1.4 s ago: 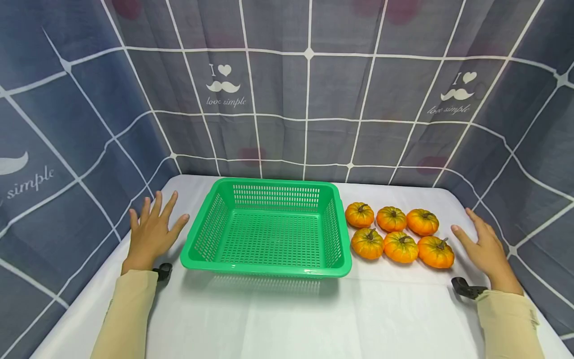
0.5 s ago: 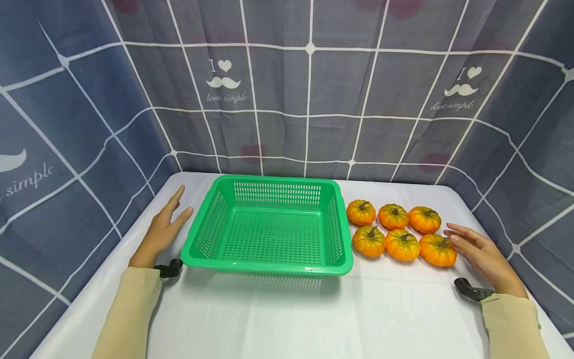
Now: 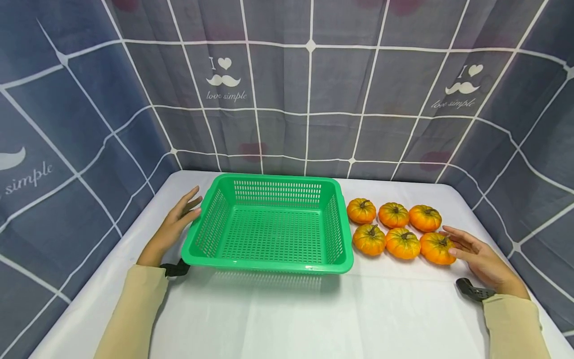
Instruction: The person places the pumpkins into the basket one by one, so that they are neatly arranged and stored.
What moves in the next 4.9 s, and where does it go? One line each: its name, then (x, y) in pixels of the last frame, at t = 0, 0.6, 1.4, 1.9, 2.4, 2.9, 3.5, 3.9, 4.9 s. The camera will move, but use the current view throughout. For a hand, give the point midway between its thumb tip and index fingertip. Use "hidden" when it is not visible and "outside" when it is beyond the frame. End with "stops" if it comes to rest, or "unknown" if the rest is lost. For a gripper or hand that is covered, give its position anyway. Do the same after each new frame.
small orange pumpkin: (438, 248) (438, 248) (440, 246) (443, 240) (443, 232) (436, 229) (423, 227) (415, 226) (388, 215)
left hand: (193, 199) (206, 207) (207, 213) stops
right hand: (447, 239) (439, 244) (441, 244) (443, 237) (445, 229) (437, 226) (423, 227) (416, 223) (389, 215)

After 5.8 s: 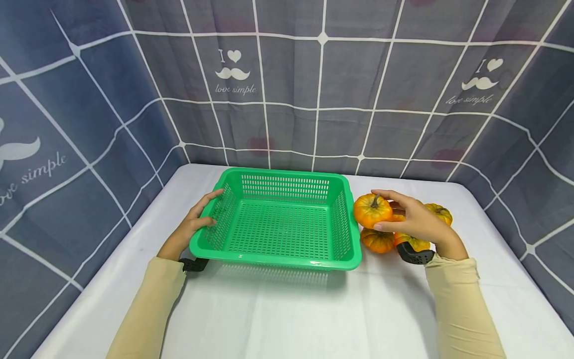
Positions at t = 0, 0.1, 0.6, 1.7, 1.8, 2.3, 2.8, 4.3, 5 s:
small orange pumpkin: (372, 210) (369, 209) (353, 204) (319, 199) (315, 198) (301, 198) (291, 198) (262, 205) (258, 207)
right hand: (373, 209) (370, 208) (354, 202) (318, 199) (315, 198) (299, 196) (289, 196) (259, 204) (254, 206)

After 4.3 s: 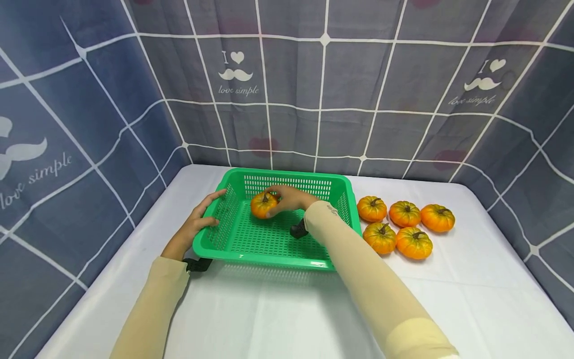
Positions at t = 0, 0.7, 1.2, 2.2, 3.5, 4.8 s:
right hand: (261, 204) (256, 206) (254, 206) (258, 200) (279, 188) (338, 197)

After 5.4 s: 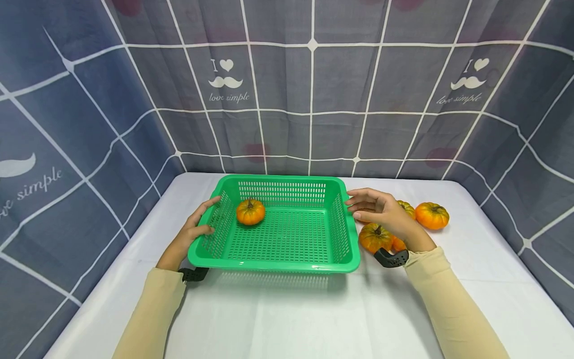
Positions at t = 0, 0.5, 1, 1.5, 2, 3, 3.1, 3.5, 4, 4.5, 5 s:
small yellow-orange pumpkin: (401, 244) (401, 244) (401, 244) (401, 244) (401, 244) (401, 244) (401, 244) (410, 241) (413, 239) (413, 234) (413, 226)
right hand: (350, 206) (371, 213) (388, 219) (411, 218) (418, 225) (418, 240) (417, 240) (415, 241) (419, 238) (418, 234) (420, 227)

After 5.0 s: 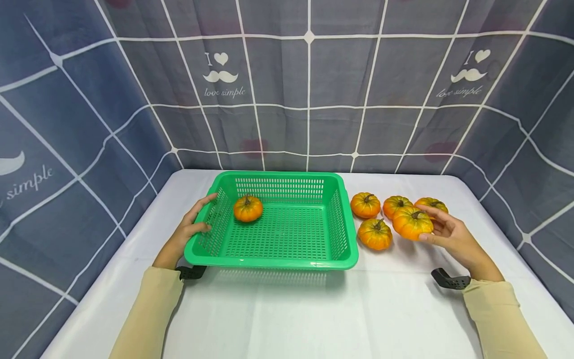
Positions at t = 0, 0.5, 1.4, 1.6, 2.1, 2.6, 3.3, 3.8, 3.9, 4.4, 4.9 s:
small yellow-orange pumpkin: (413, 223) (403, 219) (376, 213) (369, 211) (352, 210) (337, 205) (318, 197) (306, 190) (304, 190) (292, 192) (282, 199)
right hand: (419, 223) (408, 219) (381, 211) (373, 209) (355, 209) (339, 204) (320, 195) (307, 187) (305, 187) (292, 189) (281, 195)

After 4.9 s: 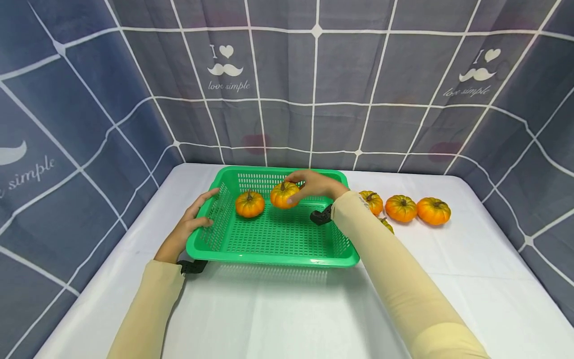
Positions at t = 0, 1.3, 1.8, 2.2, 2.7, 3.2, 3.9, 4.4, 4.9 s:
small yellow-orange pumpkin: (285, 195) (278, 206) stops
right hand: (283, 191) (276, 203) (279, 202) (283, 197) (284, 189) (299, 180) (334, 183) (359, 190) (377, 204)

